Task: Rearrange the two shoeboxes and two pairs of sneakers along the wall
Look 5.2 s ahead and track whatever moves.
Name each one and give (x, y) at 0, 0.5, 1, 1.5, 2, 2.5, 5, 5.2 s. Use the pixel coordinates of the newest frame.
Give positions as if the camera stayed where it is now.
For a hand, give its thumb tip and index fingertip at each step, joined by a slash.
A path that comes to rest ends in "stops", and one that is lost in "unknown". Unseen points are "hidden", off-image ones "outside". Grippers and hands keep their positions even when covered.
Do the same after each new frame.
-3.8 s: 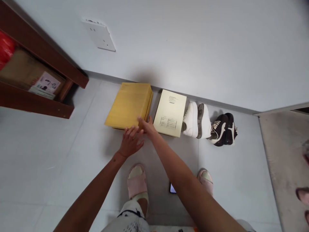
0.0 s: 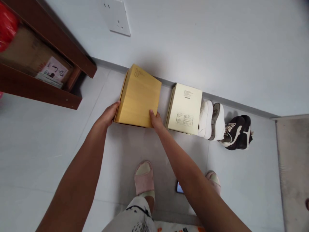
yellow shoebox: (139, 97) (140, 94) (147, 95) (152, 97) (146, 95) stops
left hand: (120, 102)/(125, 105) (130, 103)/(130, 100) (135, 101)/(139, 105) (132, 111)/(134, 111) (125, 107)/(127, 102) (128, 107)/(127, 102) (179, 120)/(172, 112) (181, 120)/(173, 111)
right hand: (150, 109)/(151, 110) (137, 106)/(147, 99) (151, 108)/(157, 101) (163, 112)/(167, 104) (152, 111)/(155, 107) (151, 111)/(153, 108) (189, 118)/(184, 112) (190, 119)/(186, 111)

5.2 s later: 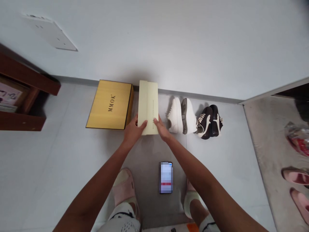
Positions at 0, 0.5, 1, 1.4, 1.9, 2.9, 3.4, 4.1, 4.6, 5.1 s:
cream shoebox: (148, 108) (155, 109) (154, 108) (151, 110) stops
white sneaker: (175, 115) (175, 115) (175, 115) (175, 115) (175, 115) (175, 115) (176, 114) (177, 113) (173, 108) (172, 108)
white sneaker: (189, 117) (189, 117) (189, 117) (189, 117) (189, 117) (189, 117) (189, 116) (189, 113) (188, 111) (186, 111)
left hand: (146, 121)/(140, 113) (141, 124)/(142, 122) (140, 122)/(140, 119) (136, 123)/(135, 117) (135, 124)/(134, 117) (154, 124)/(149, 112) unknown
right hand: (154, 119)/(155, 112) (166, 120)/(167, 109) (164, 119)/(167, 110) (161, 122)/(160, 115) (158, 125)/(158, 117) (189, 113)/(189, 104) (191, 129)/(192, 124) (188, 128)/(191, 128) (185, 125)/(187, 124) (183, 125)/(184, 123)

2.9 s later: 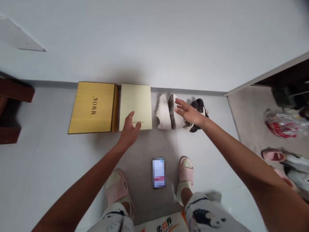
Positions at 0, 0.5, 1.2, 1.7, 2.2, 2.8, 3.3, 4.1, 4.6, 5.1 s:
white sneaker: (163, 112) (164, 111) (165, 110) (161, 106) (160, 106) (161, 106) (160, 109) stops
white sneaker: (176, 115) (176, 112) (176, 109) (175, 107) stops
black sneaker with white stripe: (194, 111) (194, 111) (194, 111) (194, 111) (194, 111) (194, 111) (192, 115) (188, 107) stops
right hand: (174, 110)/(174, 100) (179, 124)/(181, 119) (176, 123)/(179, 123) (174, 121)/(176, 119) (172, 121)/(173, 119) (176, 123)/(174, 119) (200, 126)/(201, 126) (199, 120)/(200, 118) (200, 117)/(198, 116) (200, 118)/(198, 117)

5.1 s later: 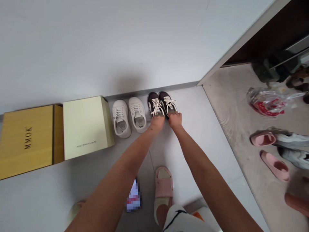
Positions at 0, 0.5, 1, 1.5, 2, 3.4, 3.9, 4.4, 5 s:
yellow shoebox: (30, 139) (30, 139) (30, 139) (30, 139) (34, 142) (37, 140) stops
cream shoebox: (87, 127) (87, 127) (87, 127) (87, 127) (87, 127) (86, 129) (74, 130) (88, 130) (91, 127)
right hand: (171, 118)/(169, 117) (168, 116)/(169, 114) (154, 158)/(152, 154) (127, 183)/(126, 175) (77, 196)/(78, 188) (101, 149)/(108, 143) (98, 144)/(102, 143) (93, 137)/(106, 126) (139, 130)/(142, 129)

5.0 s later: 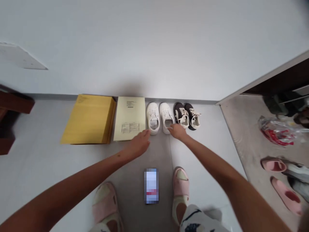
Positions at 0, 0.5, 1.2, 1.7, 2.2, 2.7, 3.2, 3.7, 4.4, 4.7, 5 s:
white sneaker: (153, 118) (156, 113) (159, 114) (158, 116) stops
black sneaker with white stripe: (181, 115) (181, 115) (181, 115) (181, 114) (186, 119) stops
left hand: (149, 141)/(151, 131) (156, 124)/(156, 122) (161, 125)/(157, 117) (188, 126)/(189, 125) (188, 131)/(183, 124) (134, 161)/(139, 145) (78, 181)/(76, 165) (92, 145)/(81, 128) (60, 140)/(59, 136) (65, 134)/(68, 129) (69, 133)/(74, 130)
right hand: (169, 129)/(171, 129) (172, 122)/(171, 123) (185, 128)/(183, 126) (197, 125)/(195, 126) (200, 124)/(198, 124) (202, 128)/(204, 125) (148, 161)/(144, 156) (118, 144)/(117, 129) (102, 141)/(111, 131) (104, 132)/(115, 126) (105, 129)/(117, 126)

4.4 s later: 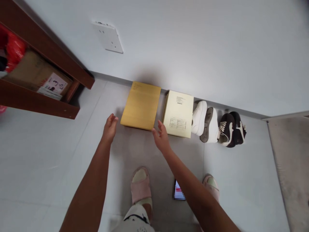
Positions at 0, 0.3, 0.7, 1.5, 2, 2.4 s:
yellow shoebox: (141, 106) (141, 106) (141, 106) (141, 105) (137, 103) (134, 99)
left hand: (117, 118)/(113, 113) (121, 114)/(119, 110) (122, 113)/(122, 111) (124, 111)/(130, 112) (117, 111)/(121, 114) (122, 112)/(121, 109)
right hand: (153, 129)/(157, 121) (151, 120)/(157, 117) (150, 118)/(157, 117) (150, 115)/(151, 116) (147, 118)/(150, 114) (135, 117)/(142, 112)

